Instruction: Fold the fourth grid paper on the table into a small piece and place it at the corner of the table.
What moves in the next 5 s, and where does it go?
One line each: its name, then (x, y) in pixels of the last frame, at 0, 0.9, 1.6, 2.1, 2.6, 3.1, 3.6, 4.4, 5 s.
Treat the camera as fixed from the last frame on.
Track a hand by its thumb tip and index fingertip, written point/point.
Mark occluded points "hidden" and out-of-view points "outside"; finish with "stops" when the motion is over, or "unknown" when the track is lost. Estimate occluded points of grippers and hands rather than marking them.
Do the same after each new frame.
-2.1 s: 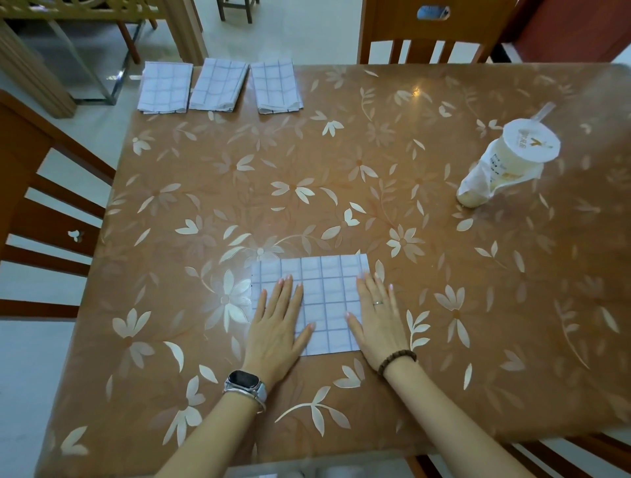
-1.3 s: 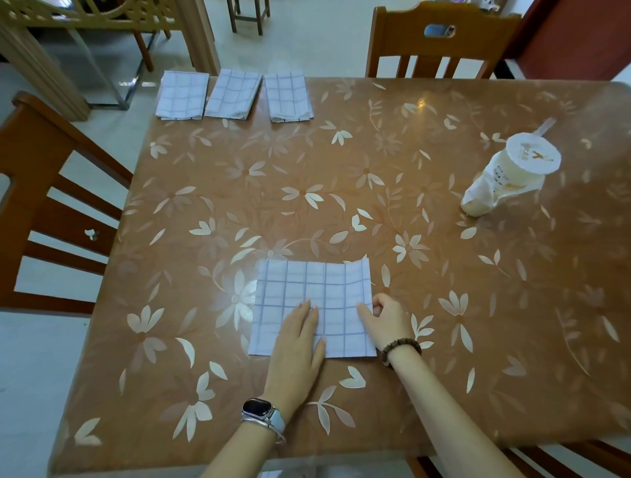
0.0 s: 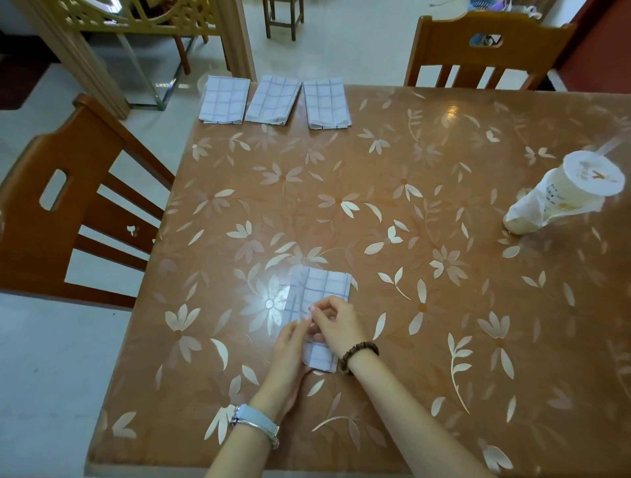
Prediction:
white grid paper: (317, 313) (314, 317) (317, 317) (314, 318) (312, 319) (313, 314) (321, 343) (322, 377) outside
left hand: (313, 313)/(321, 319) (282, 330)/(284, 311) (299, 338)/(298, 309) (287, 325)/(286, 305) (287, 324)/(286, 308) (288, 305)/(286, 299) (298, 332)/(303, 333) (294, 367)/(299, 364) (354, 445)/(364, 458)
right hand: (314, 309)/(313, 313) (328, 317)/(324, 296) (319, 351)/(338, 309) (344, 323)/(353, 311) (334, 316)/(337, 315) (323, 305)/(320, 300) (336, 333)/(333, 327) (345, 370)/(344, 363) outside

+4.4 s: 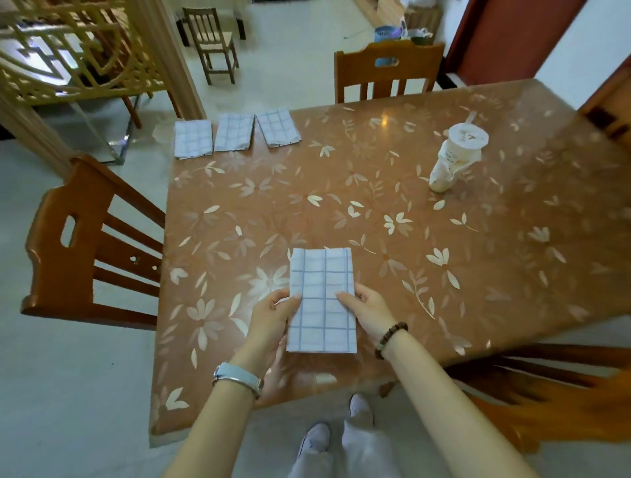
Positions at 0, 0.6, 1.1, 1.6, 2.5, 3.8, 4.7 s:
white grid paper: (321, 300) (374, 344) (547, 456) outside outside outside outside
left hand: (300, 296)/(303, 296) (351, 327)/(360, 333) (526, 421)/(541, 439) outside outside outside outside
right hand: (336, 291)/(333, 287) (399, 347)/(396, 345) (583, 477)/(578, 466) outside outside outside outside

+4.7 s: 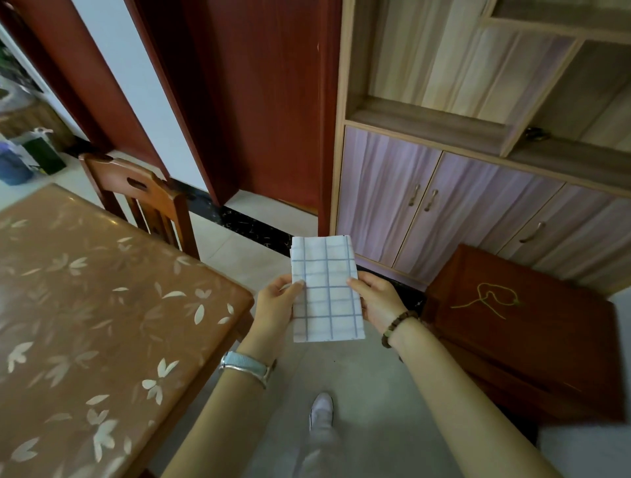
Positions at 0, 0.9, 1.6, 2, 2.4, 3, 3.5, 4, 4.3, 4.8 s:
white grid paper: (326, 289) (290, 191) (267, 149) (228, 134) (186, 122) (147, 112) (127, 95) (97, 97) (62, 96) (6, 101)
left hand: (302, 282)/(305, 282) (270, 191)/(273, 193) (252, 150)/(253, 150) (211, 134)/(213, 135) (169, 124)/(172, 124) (129, 109)/(133, 111) (114, 94)/(116, 95) (82, 96)/(83, 99) (47, 96)/(46, 99) outside
right hand: (347, 280)/(340, 276) (303, 181)/(298, 180) (273, 141)/(268, 142) (235, 128)/(230, 127) (190, 112)/(188, 117) (153, 106)/(151, 109) (131, 90)/(128, 93) (98, 90)/(98, 96) (62, 86)/(65, 94) (5, 93)/(7, 100)

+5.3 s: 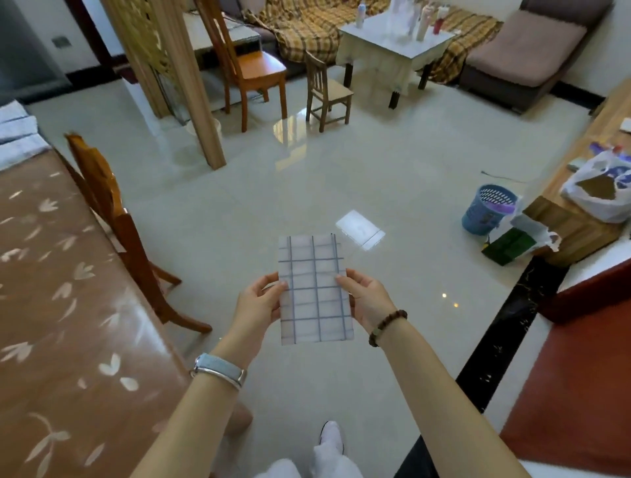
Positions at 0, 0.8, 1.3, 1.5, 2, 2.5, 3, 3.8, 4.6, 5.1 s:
white grid paper: (314, 289) (270, 204) (235, 163) (228, 150) (215, 105) (194, 93) (130, 76) (50, 78) (22, 93) outside
left hand: (286, 282)/(287, 276) (246, 199)/(245, 197) (212, 157)/(211, 153) (205, 145)/(204, 142) (194, 100)/(193, 99) (175, 90)/(175, 88) (108, 72)/(109, 71) (30, 80)/(26, 76) (10, 99)/(8, 96) outside
right hand: (334, 278)/(335, 273) (285, 192)/(282, 191) (248, 149)/(244, 153) (240, 138)/(235, 141) (222, 95)/(218, 95) (200, 83)/(196, 85) (137, 65)/(133, 67) (52, 68)/(47, 67) (12, 80)/(12, 87) outside

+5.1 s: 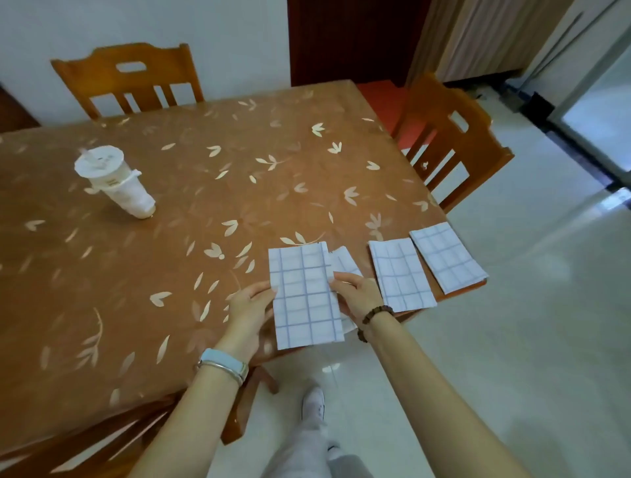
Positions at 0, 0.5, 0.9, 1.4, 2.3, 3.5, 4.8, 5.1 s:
white grid paper: (305, 295) (296, 297) (293, 303) stops
white grid paper: (342, 273) (342, 273) (342, 273) (342, 273) (342, 273) (342, 273) (344, 287) (347, 287)
left hand: (275, 290)/(276, 284) (269, 297)/(268, 293) (267, 305)/(265, 300) (280, 285)/(277, 276) (378, 275)/(375, 269) (383, 268)/(381, 260) (321, 291)/(312, 285) (328, 291)/(319, 283)
right hand: (330, 283)/(329, 278) (321, 283)/(316, 277) (319, 286)/(313, 280) (331, 266)/(331, 260) (421, 260)/(421, 254) (451, 250)/(452, 240) (362, 273)/(361, 265) (368, 275)/(364, 267)

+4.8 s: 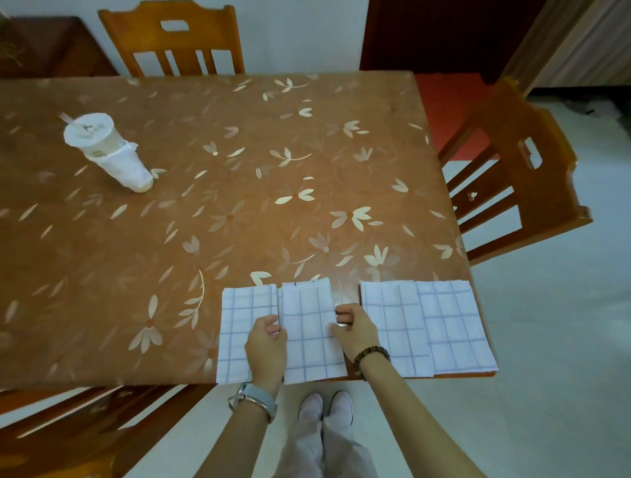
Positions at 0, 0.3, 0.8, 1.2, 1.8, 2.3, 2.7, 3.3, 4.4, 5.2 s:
white grid paper: (246, 331) (246, 331) (246, 331) (246, 331) (246, 331) (246, 331) (246, 331) (250, 331) (271, 330) (268, 331)
white grid paper: (312, 330) (315, 331) (331, 330) (331, 330) (338, 331) (331, 327) stops
left hand: (280, 329)/(275, 318) (289, 332)/(281, 319) (298, 329)/(298, 317) (299, 327)/(294, 313) (308, 321)/(300, 306) (295, 321)/(297, 312) (299, 321)/(303, 314) (247, 324)/(238, 309) (245, 331)/(245, 315) (239, 331)/(235, 323)
right hand: (334, 323)/(338, 311) (342, 327)/(342, 313) (360, 324)/(360, 312) (359, 322)/(356, 307) (363, 319)/(364, 299) (359, 318)/(360, 301) (358, 320)/(359, 300) (309, 317)/(311, 303) (296, 319)/(296, 307) (284, 322)/(288, 308)

